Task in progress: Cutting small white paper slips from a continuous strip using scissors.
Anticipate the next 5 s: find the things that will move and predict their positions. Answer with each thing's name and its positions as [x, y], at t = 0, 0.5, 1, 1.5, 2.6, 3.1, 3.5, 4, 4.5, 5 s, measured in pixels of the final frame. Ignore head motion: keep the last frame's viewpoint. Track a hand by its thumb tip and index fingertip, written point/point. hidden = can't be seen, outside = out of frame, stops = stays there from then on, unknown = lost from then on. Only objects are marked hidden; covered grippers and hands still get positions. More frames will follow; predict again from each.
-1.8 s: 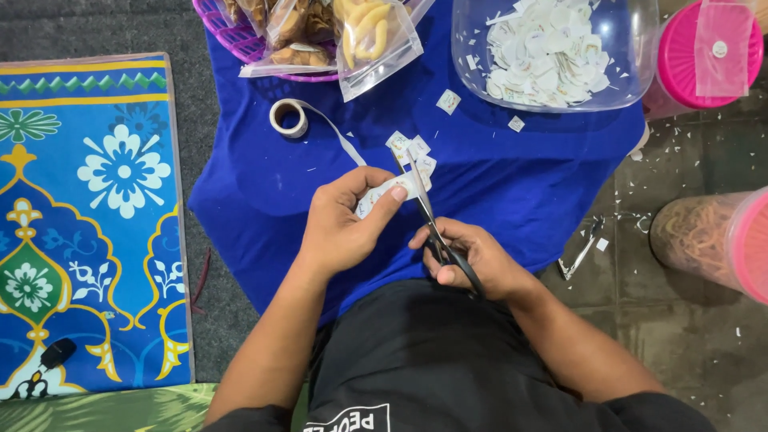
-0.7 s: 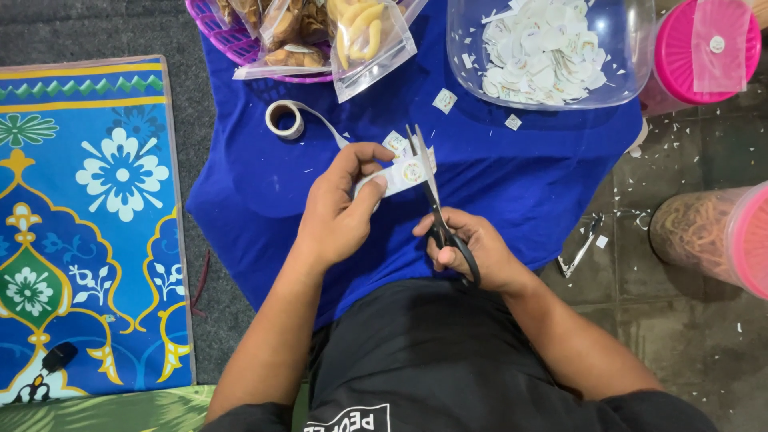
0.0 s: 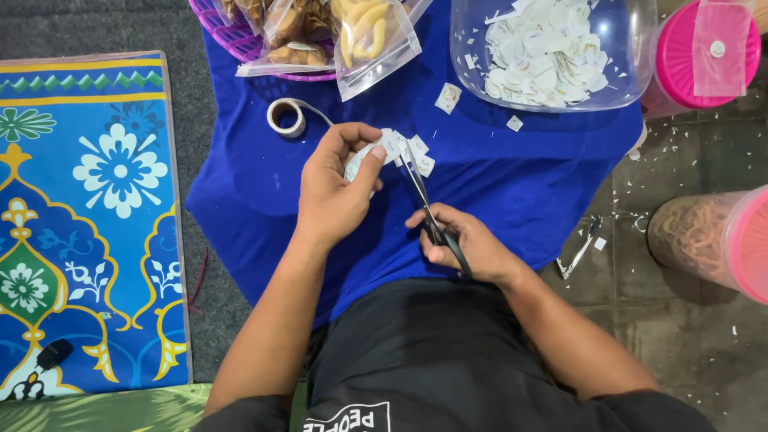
black-handled scissors: [427, 211] [428, 218] [427, 210] [427, 210] [427, 209] [432, 207] [439, 199] [425, 213] stops
left hand: [378, 152]/[378, 137] [367, 146]/[365, 133] [388, 163]/[388, 147] [389, 164]/[389, 148] [383, 162]/[385, 146] [391, 162]/[386, 145] [375, 157]/[370, 138] [367, 146]/[366, 129] [386, 154]/[378, 141] [386, 156]/[381, 142]
right hand: [427, 258]/[411, 223] [435, 265]/[409, 232] [429, 259]/[412, 227] [429, 255]/[411, 227] [429, 253]/[414, 227] [429, 249]/[416, 223] [435, 236]/[424, 213] [424, 257]/[411, 226] stops

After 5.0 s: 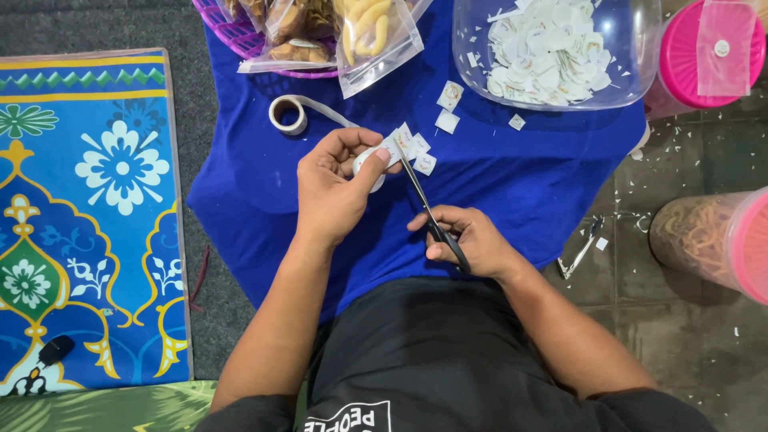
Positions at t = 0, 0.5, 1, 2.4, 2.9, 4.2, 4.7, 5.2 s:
black-handled scissors: [427, 209] [429, 209] [431, 204] [434, 208] [435, 207] [500, 145] [435, 212] [431, 208]
white printed paper strip: [373, 155] [375, 154] [379, 158] [379, 153] [384, 164] [403, 185] [358, 144] [371, 159]
left hand: [386, 154]/[381, 140] [386, 152]/[381, 139] [393, 156]/[390, 141] [394, 152]/[388, 136] [403, 158]/[399, 145] [415, 195]/[416, 177] [371, 145]/[368, 119] [388, 156]/[389, 136]
right hand: [424, 251]/[414, 224] [428, 251]/[415, 223] [431, 249]/[420, 222] [436, 253]/[421, 223] [435, 249]/[422, 221] [445, 188]/[464, 159] [430, 273]/[418, 222] [426, 262]/[417, 231]

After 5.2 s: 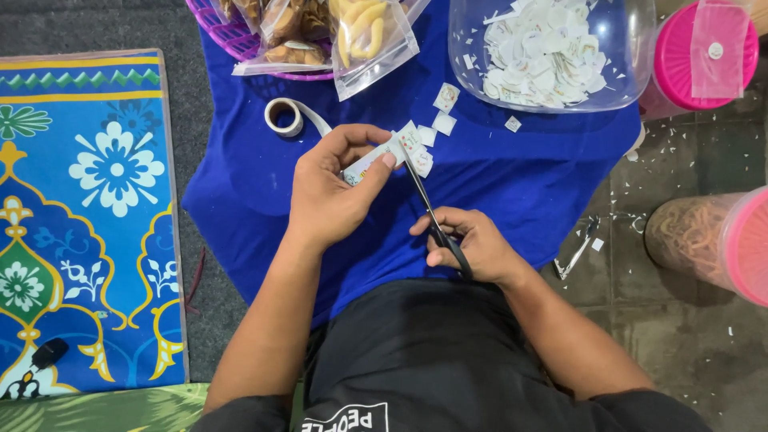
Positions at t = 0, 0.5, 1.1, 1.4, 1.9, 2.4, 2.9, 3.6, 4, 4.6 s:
black-handled scissors: [430, 210] [431, 212] [443, 201] [440, 200] [431, 205] [432, 206] [434, 207] [437, 203] [457, 157] [471, 149]
white printed paper strip: [370, 161] [371, 163] [382, 154] [370, 145] [373, 156] [376, 158] [377, 161] [369, 144] [387, 167] [371, 163]
left hand: [387, 158]/[388, 138] [388, 161]/[389, 141] [390, 162]/[387, 133] [381, 148]/[381, 127] [390, 156]/[390, 134] [394, 156]/[395, 137] [396, 163]/[394, 126] [374, 150]/[389, 108] [376, 180]/[396, 104] [379, 168]/[379, 164]
right hand: [425, 263]/[416, 232] [429, 262]/[419, 234] [440, 244]/[431, 216] [434, 240]/[427, 216] [430, 252]/[420, 225] [429, 252]/[422, 226] [431, 255]/[423, 228] [434, 244]/[429, 221] [410, 191]/[427, 166] [424, 185]/[446, 158]

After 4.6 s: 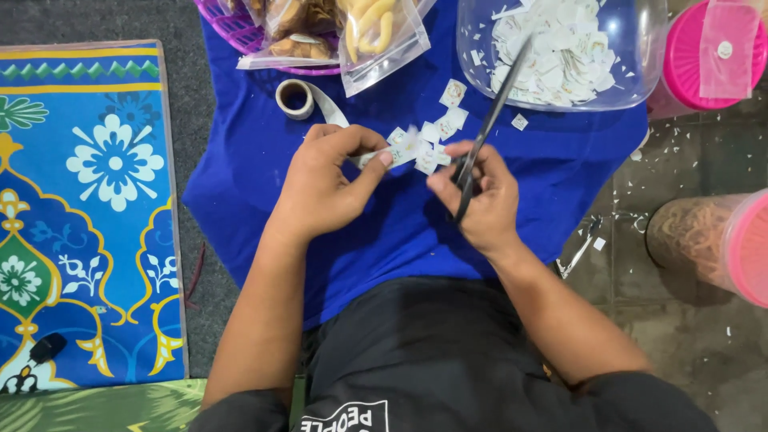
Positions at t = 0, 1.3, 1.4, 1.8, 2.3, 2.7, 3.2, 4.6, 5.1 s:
black-handled scissors: [478, 144] [426, 208] [425, 208] [425, 207] [432, 199] [428, 213] [422, 210] [430, 200] [437, 196]
white printed paper strip: [377, 156] [373, 151] [373, 151] [374, 151] [379, 139] [375, 139] [383, 143] [384, 139] [391, 135]
left hand: [384, 162]/[385, 157] [376, 151]/[384, 152] [376, 152]/[384, 152] [377, 150]/[385, 150] [369, 134]/[387, 130] [365, 149]/[390, 110] [382, 153]/[391, 114] [383, 153]/[387, 114] [377, 136]/[381, 131]
right hand: [430, 179]/[451, 152] [423, 251]/[412, 224] [425, 251]/[412, 225] [426, 252]/[412, 224] [426, 240]/[419, 216] [426, 257]/[414, 227] [420, 259]/[407, 228] [432, 248]/[415, 221] [434, 241]/[423, 215]

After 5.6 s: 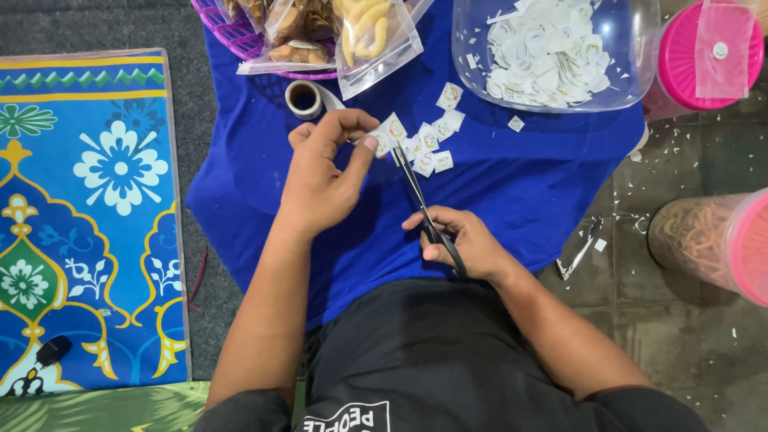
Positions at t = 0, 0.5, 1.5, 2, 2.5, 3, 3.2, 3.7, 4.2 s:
black-handled scissors: [422, 208] [419, 206] [442, 187] [472, 174] [500, 165] [540, 143] [515, 158] [448, 256] [464, 189]
white printed paper strip: [377, 139] [377, 149] [375, 153] [383, 162] [389, 152] [375, 143] [366, 154] [382, 186] [366, 144]
small white label roll: [304, 98] [304, 98] [304, 98] [304, 98] [324, 98] [283, 131] [277, 136] [294, 168] [294, 168]
left hand: [370, 144]/[374, 127] [374, 153]/[382, 136] [382, 159]/[390, 120] [408, 197]/[417, 150] [359, 120]/[336, 94] [279, 149]/[274, 141] [263, 159]/[272, 144] [400, 196]/[413, 193] [370, 150]/[370, 134]
right hand: [422, 256]/[409, 224] [418, 251]/[406, 224] [414, 218]/[421, 191] [421, 205]/[441, 182] [443, 191]/[465, 172] [476, 165]/[502, 144] [455, 180]/[477, 157] [443, 221]/[427, 222] [439, 204]/[449, 180]

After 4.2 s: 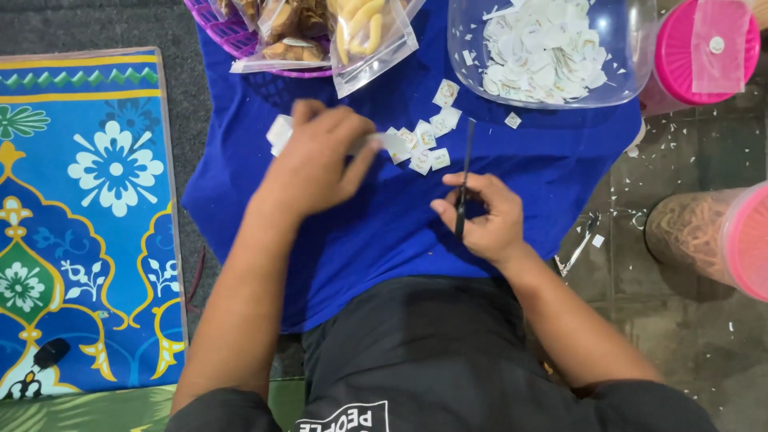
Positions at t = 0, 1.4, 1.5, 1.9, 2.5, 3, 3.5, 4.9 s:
black-handled scissors: [463, 188] [414, 195] [414, 196] [413, 195] [412, 194] [411, 194] [453, 182] [535, 162]
white printed paper strip: [366, 142] [368, 157] [368, 157] [367, 158] [367, 158] [366, 158] [366, 159] [378, 145]
left hand: [370, 148]/[370, 132] [389, 149]/[386, 140] [389, 150]/[387, 142] [387, 152]/[386, 143] [386, 153]/[387, 144] [386, 153]/[387, 144] [390, 158]/[387, 139] [309, 160]/[316, 145]
right hand: [439, 203]/[448, 179] [402, 230]/[397, 210] [402, 229]/[397, 209] [401, 230]/[394, 209] [399, 230]/[393, 208] [398, 230]/[392, 209] [409, 210]/[424, 194] [466, 163]/[494, 155]

